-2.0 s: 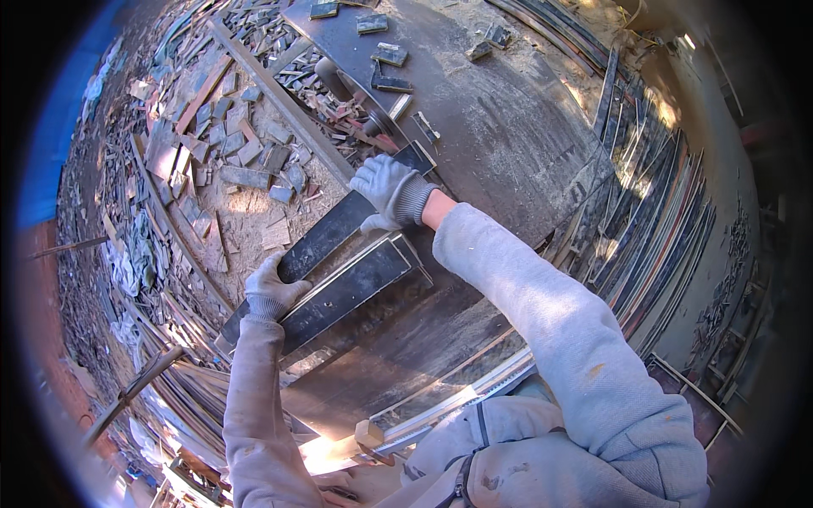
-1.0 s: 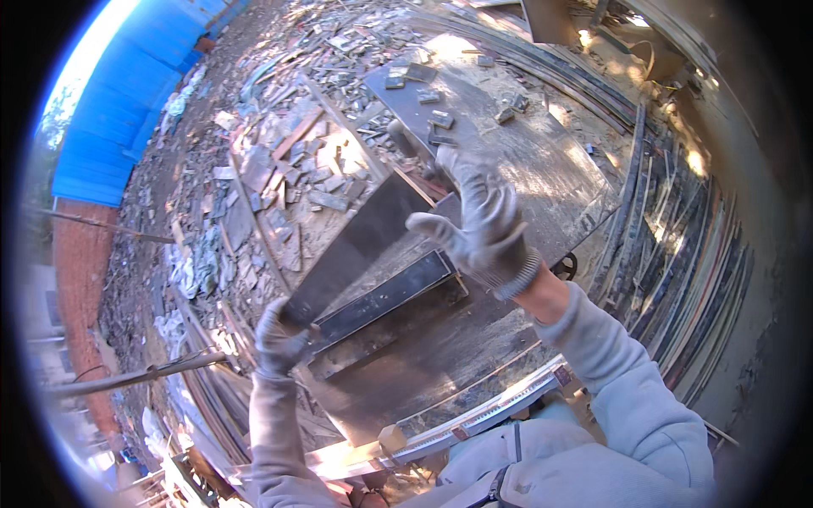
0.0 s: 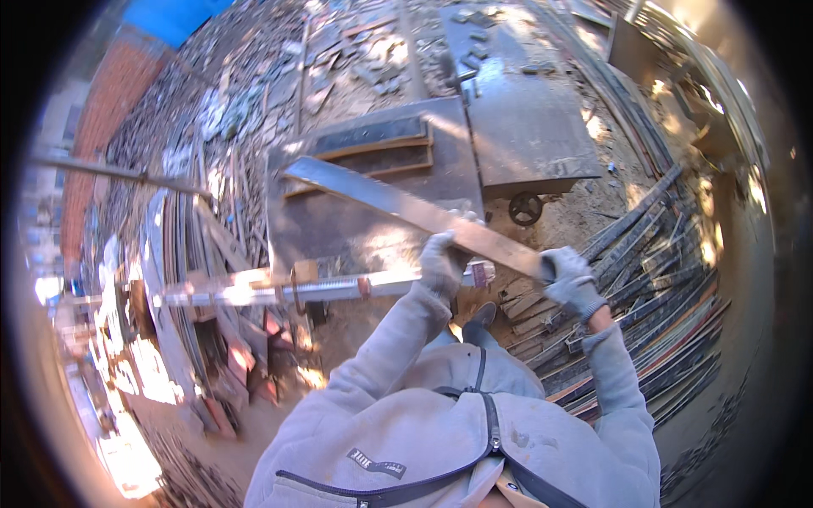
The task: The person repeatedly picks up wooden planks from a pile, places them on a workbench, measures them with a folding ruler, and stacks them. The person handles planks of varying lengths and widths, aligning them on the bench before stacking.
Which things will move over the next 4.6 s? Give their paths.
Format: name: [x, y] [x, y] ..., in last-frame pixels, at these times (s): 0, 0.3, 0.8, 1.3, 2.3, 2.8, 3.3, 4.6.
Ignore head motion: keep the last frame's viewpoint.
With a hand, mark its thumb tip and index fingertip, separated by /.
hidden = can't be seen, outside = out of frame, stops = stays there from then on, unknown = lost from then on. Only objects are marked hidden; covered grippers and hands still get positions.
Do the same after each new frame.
sliding saw table with ruler fence: [375, 203] [375, 203] [375, 203] [384, 204] [383, 184] [391, 184] [385, 204] [385, 244]
smooth black plank: [413, 212] [440, 252] [417, 255] [422, 252] [421, 235] [412, 232] [413, 251] [362, 220]
small black offcut: hidden hidden hidden hidden [514, 215] [554, 277] [644, 410] hidden
left hand: [452, 229]/[464, 213] [445, 257]/[435, 233] [417, 261]/[415, 242] [415, 257]/[413, 242] [410, 229]/[409, 220] [409, 229]/[409, 220] [411, 251]/[411, 240] [346, 232]/[357, 242]
right hand: [539, 281]/[545, 254] [553, 247]/[547, 226] [515, 257]/[507, 221] [529, 253]/[521, 222] [535, 223]/[531, 197] [569, 294]/[553, 296] [639, 419]/[634, 419] [456, 215]/[464, 205]

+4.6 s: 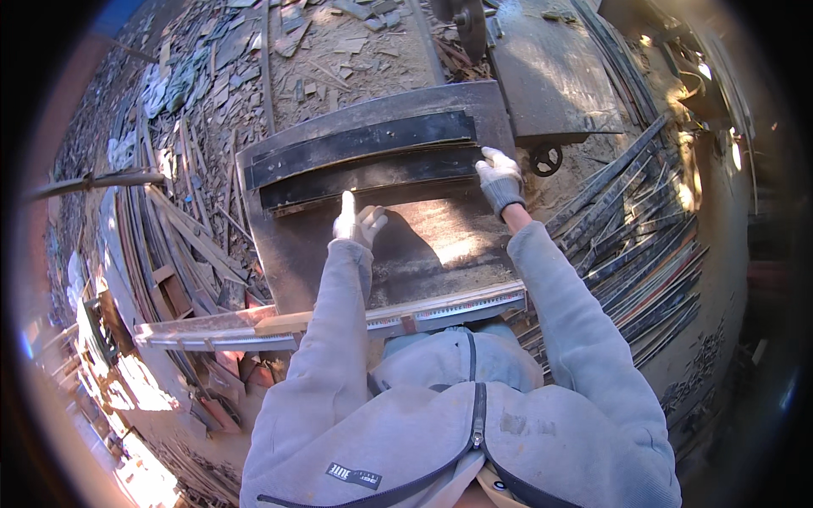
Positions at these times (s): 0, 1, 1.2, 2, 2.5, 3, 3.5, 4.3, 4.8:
smooth black plank: [368, 175] [355, 151] stops
mottled grey plank: hidden [627, 281] [627, 281] [627, 281] [657, 202] [640, 242] [638, 305] [521, 269] [447, 268]
left hand: [346, 191]/[355, 201] [547, 320]/[542, 327] [546, 345]/[547, 339] [637, 260]/[635, 254] [652, 233]/[647, 229] [644, 253]/[632, 249] [629, 341]/[628, 335] [491, 250]/[502, 252] [444, 272]/[430, 245]
right hand: [477, 162]/[483, 151] [541, 372]/[536, 373] [548, 366]/[542, 367] [612, 238]/[618, 250] [627, 214]/[627, 216] [620, 271]/[615, 269] [580, 351]/[581, 352] [602, 228]/[602, 217] [531, 241]/[532, 233]

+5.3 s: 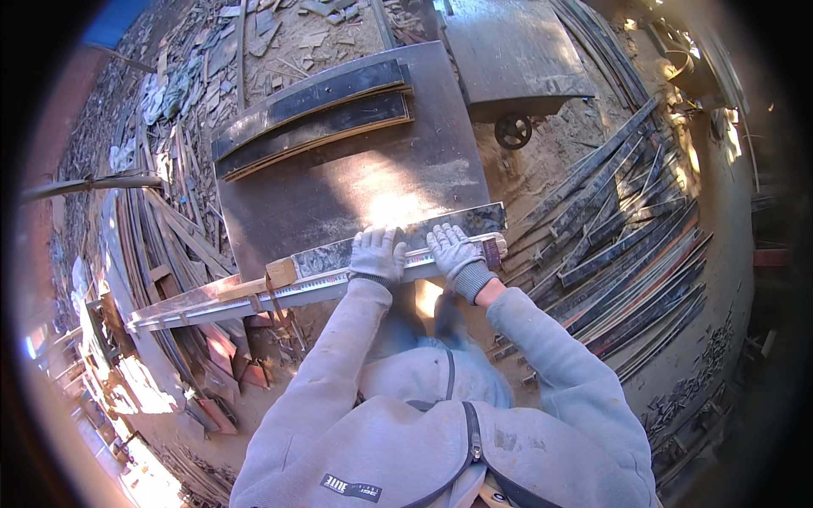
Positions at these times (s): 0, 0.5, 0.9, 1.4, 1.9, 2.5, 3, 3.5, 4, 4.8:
sliding saw table with ruler fence: [356, 171] [347, 77] [333, 19] [332, 27] [350, 109] [363, 162] stops
mottled grey plank: [396, 239] [368, 121] [349, 47] [347, 56] [378, 156] [333, 158] [324, 134] [315, 129] [325, 118] [325, 118]
left hand: [401, 248]/[390, 226] [364, 119]/[358, 109] [346, 43]/[342, 40] [348, 54]/[345, 50] [380, 169]/[370, 139] [330, 185]/[319, 136] [319, 156]/[318, 114] [307, 142]/[314, 105] [363, 161]/[365, 145] [520, 325]/[532, 326]
right hand: [440, 266]/[431, 233] [409, 152]/[399, 125] [386, 65]/[381, 53] [387, 76]/[385, 60] [467, 140]/[475, 144] [428, 133]/[436, 130] [412, 124]/[423, 118] [400, 119]/[412, 109] [513, 290]/[517, 285] [533, 338]/[535, 339]

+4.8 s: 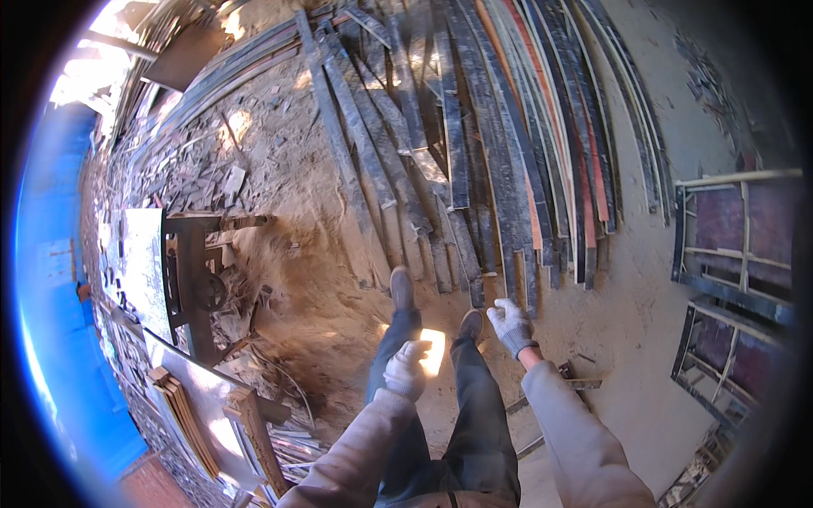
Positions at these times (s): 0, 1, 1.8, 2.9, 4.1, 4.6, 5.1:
bunch of dark plywood strips: hidden [399, 106] [325, 170] [319, 167] [352, 167] [349, 157] [338, 159]
long dark plywood strip: hidden [446, 128] [492, 122] [495, 131] [495, 131] [495, 131] hidden
worn dark plywood strip: hidden hidden [411, 143] [366, 129] [356, 171] [351, 162] [341, 164]
short blue-grey plank: [371, 28] [371, 28] [371, 28] [371, 28] [426, 113] [441, 118] [484, 71]
left hand: [418, 357]/[428, 344] [400, 166]/[404, 167] [354, 224]/[345, 221] [348, 202]/[345, 201] [360, 186]/[370, 176] [363, 191]/[369, 182] [358, 203]/[360, 198]
right hand: [487, 310]/[495, 301] [404, 159]/[418, 141] [486, 198]/[502, 187] [367, 151]/[368, 141] [402, 168]/[417, 160] [434, 146]/[439, 145] [439, 96]/[466, 83]

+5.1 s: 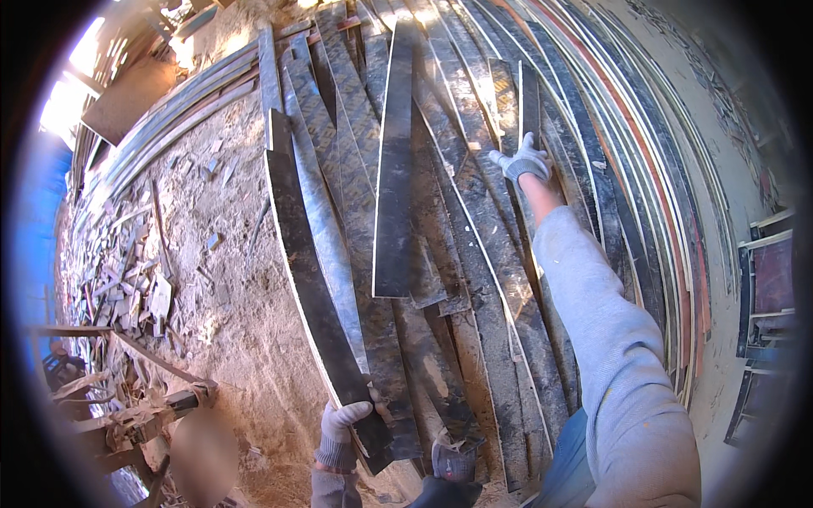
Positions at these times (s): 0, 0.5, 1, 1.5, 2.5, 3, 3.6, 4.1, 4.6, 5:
bunch of dark plywood strips: [311, 298] [323, 304] [324, 293] [299, 348] [290, 380] [307, 353] [365, 368] [303, 370] [326, 388] [336, 370]
worn dark plywood strip: [318, 311] [332, 312] [341, 320] [309, 359] [303, 393] [322, 369] [378, 387] [317, 387] [344, 404] [352, 386]
short blue-grey plank: [528, 121] [603, 276] hidden hidden hidden hidden hidden hidden hidden hidden
short dark plank: [504, 108] [589, 280] hidden hidden hidden hidden hidden hidden hidden hidden
black plywood strip: [395, 165] [395, 165] [395, 165] [428, 155] [398, 171] [454, 287] [464, 316] [409, 290] [440, 286] [409, 275]
brownish plywood strip: hidden hidden [431, 201] [431, 201] [379, 182] [443, 287] [391, 359] [338, 350] [398, 320] [398, 320]
left hand: [366, 404]/[366, 384] [388, 399]/[389, 388] [407, 393]/[401, 381] [389, 443]/[378, 433] [370, 442]/[371, 435] [404, 434]/[401, 422] [431, 450]/[429, 432] [354, 455]/[371, 430] [394, 436]/[403, 414] [413, 421]/[407, 410]
right hand: [493, 157]/[532, 135] [612, 363]/[630, 319] [611, 362]/[621, 333] [425, 260]/[448, 236] [410, 264]/[434, 233] [487, 408]/[475, 385] [484, 443]/[494, 411] [409, 401]/[449, 369] [450, 405]/[454, 358] [436, 403]/[474, 352]

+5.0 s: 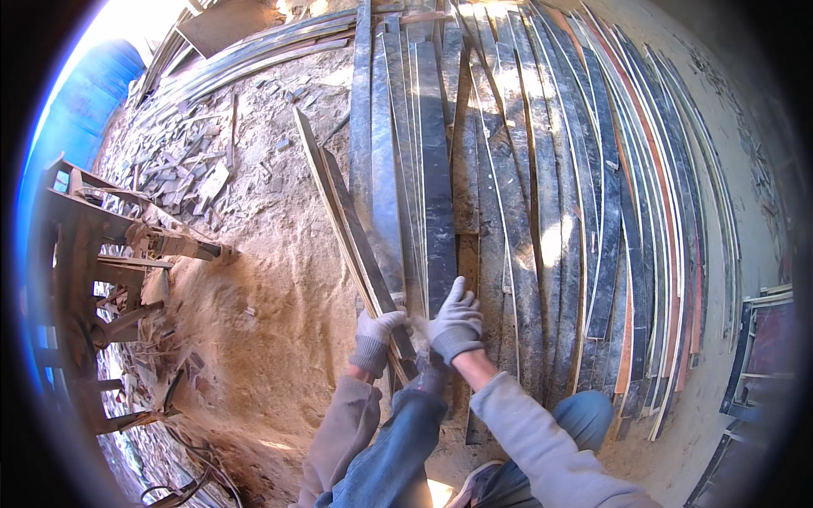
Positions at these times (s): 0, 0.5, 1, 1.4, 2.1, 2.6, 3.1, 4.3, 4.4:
bunch of dark plywood strips: [356, 248] [357, 223] [437, 250] [447, 263] [444, 239] [443, 209] [482, 220] [439, 249] [435, 257]
worn dark plywood strip: [365, 260] [367, 235] hidden hidden hidden hidden hidden hidden hidden
black plywood strip: [437, 190] [456, 203] [461, 245] [478, 256] [468, 226] [481, 173] stops
blue-black plywood strip: hidden hidden hidden hidden hidden hidden [468, 247] [417, 229] [417, 229]
left hand: [403, 314]/[401, 306] [408, 313]/[401, 309] [456, 304]/[448, 291] [465, 305]/[457, 294] [468, 306]/[459, 292] [475, 309]/[462, 297] [461, 304]/[410, 289] [461, 300]/[468, 305] [454, 303]/[459, 311]
right hand: [427, 318]/[472, 278] [442, 321]/[461, 279] [441, 329]/[458, 283] [466, 314]/[473, 287] [468, 319]/[490, 294] [457, 335]/[484, 305] [502, 338]/[494, 325] [456, 366]/[483, 324] [485, 337]/[510, 313]

